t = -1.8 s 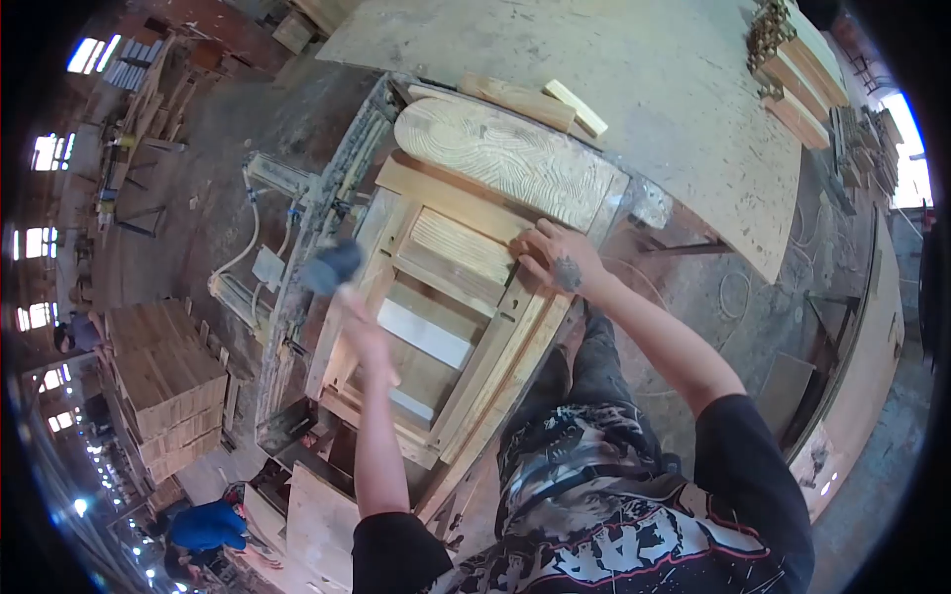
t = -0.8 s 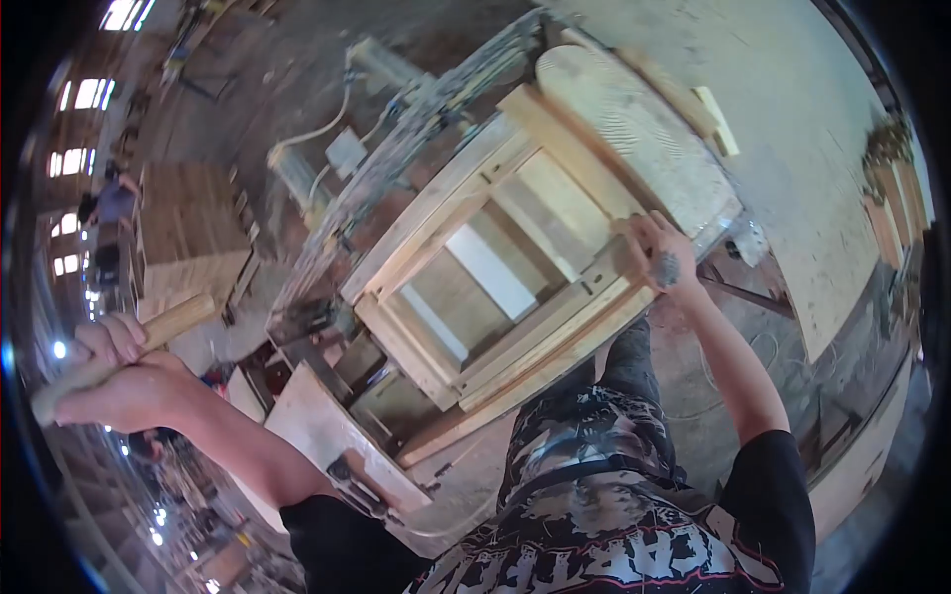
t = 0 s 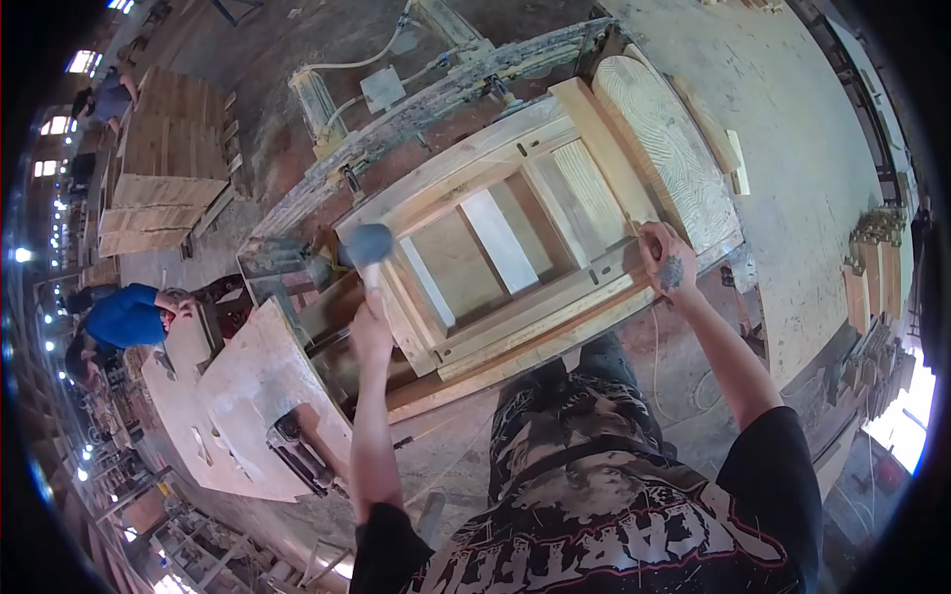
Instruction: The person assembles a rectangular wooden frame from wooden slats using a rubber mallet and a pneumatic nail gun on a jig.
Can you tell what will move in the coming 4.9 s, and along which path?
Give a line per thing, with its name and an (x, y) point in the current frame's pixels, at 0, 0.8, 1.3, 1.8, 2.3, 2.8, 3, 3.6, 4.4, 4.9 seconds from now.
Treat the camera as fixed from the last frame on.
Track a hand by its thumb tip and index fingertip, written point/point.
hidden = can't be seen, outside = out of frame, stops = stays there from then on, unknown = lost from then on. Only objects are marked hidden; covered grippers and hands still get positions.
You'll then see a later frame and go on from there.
rubber mallet with wooden handle: (369, 258) (243, 392) (507, 243) (744, 144) (772, 153) (783, 167) stops
pneumatic nail gun: (300, 450) (300, 450) (300, 450) (300, 450) (300, 450) (293, 446) (281, 435) (352, 279) (419, 223) (524, 162)
left hand: (319, 299)/(312, 290) (302, 353)/(310, 367) (538, 292)/(532, 305) (583, 298)/(570, 296) (406, 466)/(410, 470) (315, 449)/(284, 454) (302, 440)/(284, 448) (355, 279)/(361, 286) (431, 226)/(435, 239) (547, 163)/(540, 176)
right hand: (645, 241)/(646, 233) (643, 239)/(646, 229) (565, 339)/(555, 296) (750, 236)/(748, 224) (768, 202)/(766, 207) (707, 240)/(713, 225) (540, 303)/(535, 288) (393, 314)/(397, 316) (455, 270)/(446, 269) (550, 205)/(536, 223)

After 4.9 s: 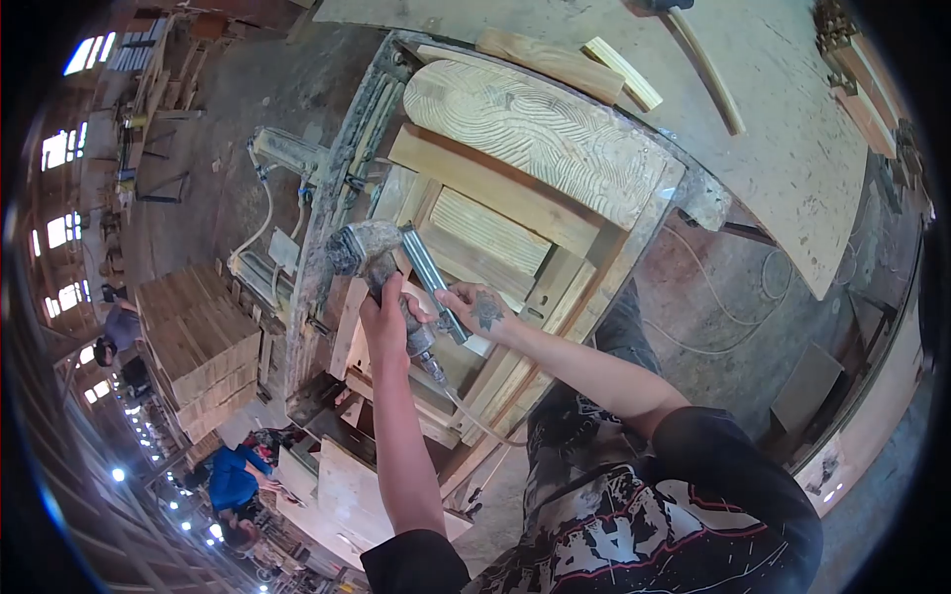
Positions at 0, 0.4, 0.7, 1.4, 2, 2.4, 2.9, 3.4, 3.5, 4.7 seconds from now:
pneumatic nail gun: (389, 275) (383, 282) (438, 360) (503, 339) (420, 389) (410, 481) (454, 471) (469, 448) (468, 449) (470, 555)
left hand: (396, 275)/(404, 284) (387, 289)/(400, 305) (453, 384)/(451, 390) (524, 364)/(504, 350) (450, 411)/(443, 408) (401, 488)/(408, 484) (431, 489)/(438, 475) (445, 464)/(454, 451) (443, 465)/(453, 451) (461, 561)/(458, 560)
right hand: (437, 294)/(445, 305) (437, 303)/(446, 313) (506, 350)/(516, 369) (550, 329)/(551, 342) (543, 343)/(549, 347) (540, 289)/(537, 268) (497, 434)/(460, 414) (495, 426)/(467, 401) (497, 425)/(470, 400) outside/(356, 589)

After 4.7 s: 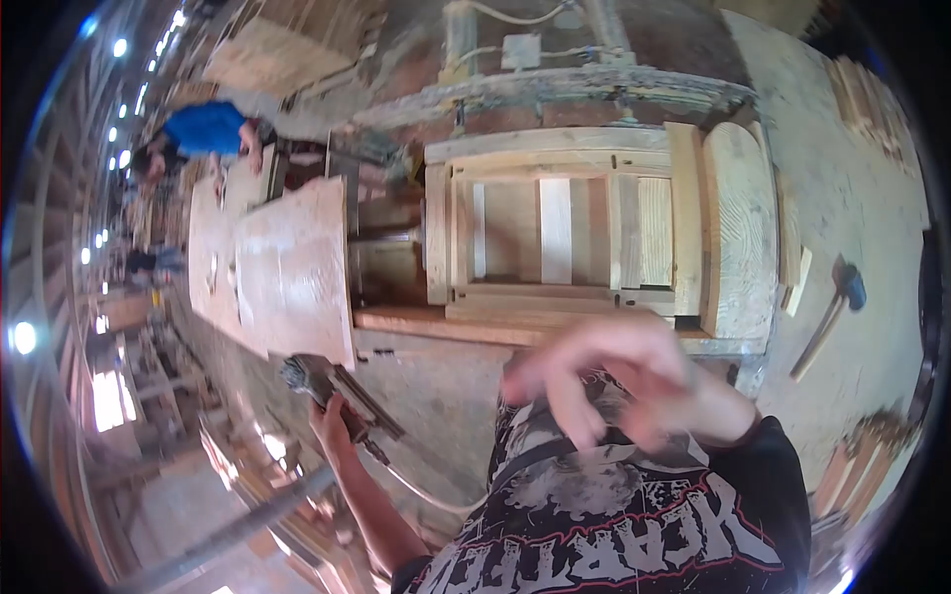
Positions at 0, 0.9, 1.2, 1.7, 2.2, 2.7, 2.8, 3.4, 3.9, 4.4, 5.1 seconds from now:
pneumatic nail gun: (336, 395) (295, 311) stops
rectangular wooden frame: (553, 233) (553, 233) (553, 233) (553, 233) (553, 233) (553, 233) (556, 226) (503, 212) (238, 227) (228, 287) hidden
left hand: (338, 395)/(333, 391) (322, 357)/(315, 356) (331, 360)/(345, 357) (356, 352)/(376, 345) (348, 351)/(361, 343) (385, 282)/(383, 277) (463, 261)/(442, 254) (424, 243)/(408, 237) (250, 298)/(258, 298) (240, 324)/(248, 329) (367, 258)/(364, 246)
right hand: (593, 429)/(511, 368) outside outside (752, 414)/(736, 403) (757, 390)/(737, 372) (712, 395)/(693, 376) (671, 382)/(648, 371) (516, 317)/(500, 309) (279, 339)/(290, 290) (502, 355)/(518, 327) (534, 420)/(552, 399)

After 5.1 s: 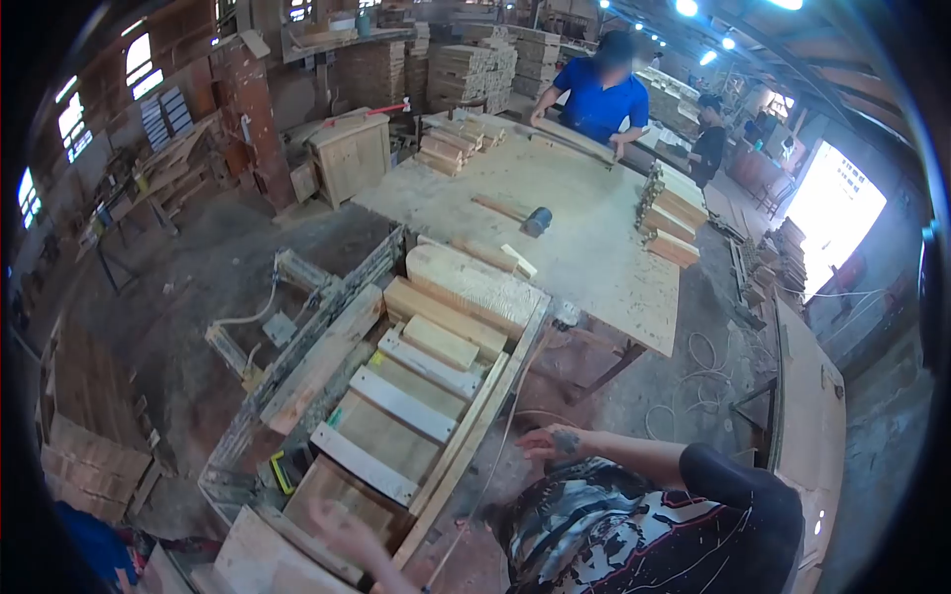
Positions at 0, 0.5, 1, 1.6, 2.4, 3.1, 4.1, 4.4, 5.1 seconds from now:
rubber mallet with wooden handle: (522, 217) (522, 217) (522, 217) (578, 189) (632, 194) (651, 203) (611, 242) (644, 149) (643, 255)
left hand: (327, 511)/(316, 506) (452, 412)/(446, 420) (439, 427)/(439, 440) (436, 432)/(440, 443) (437, 428)/(440, 441) (436, 434)/(435, 444) (436, 434)/(436, 443) (434, 435)/(435, 445) (437, 425)/(437, 433)
right hand: (529, 456)/(519, 444) (586, 340)/(581, 337) (562, 227)/(560, 233) (595, 185)/(597, 199) (650, 182)/(640, 186) (644, 195)/(641, 202) (602, 240)/(598, 245) (631, 155)/(627, 158) (607, 252)/(607, 258)

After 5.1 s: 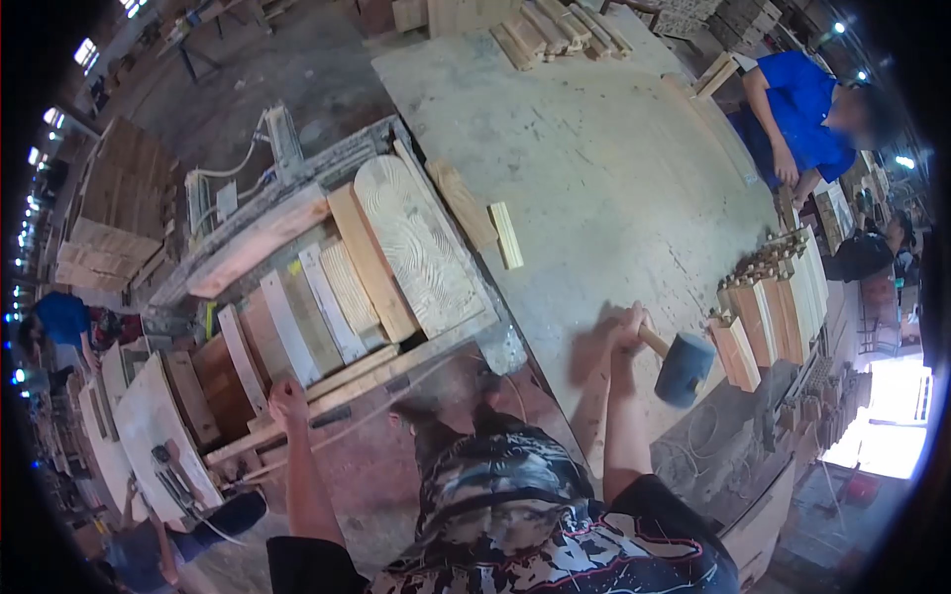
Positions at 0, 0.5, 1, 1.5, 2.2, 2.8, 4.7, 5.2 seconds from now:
rubber mallet with wooden handle: (673, 359) (644, 256) (604, 223) (571, 213) (514, 214) stops
right hand: (638, 308)/(630, 315) (622, 288)/(622, 300) (608, 285)/(617, 294) (558, 276)/(573, 287) (604, 414)/(615, 407) (565, 429)/(587, 423) unknown

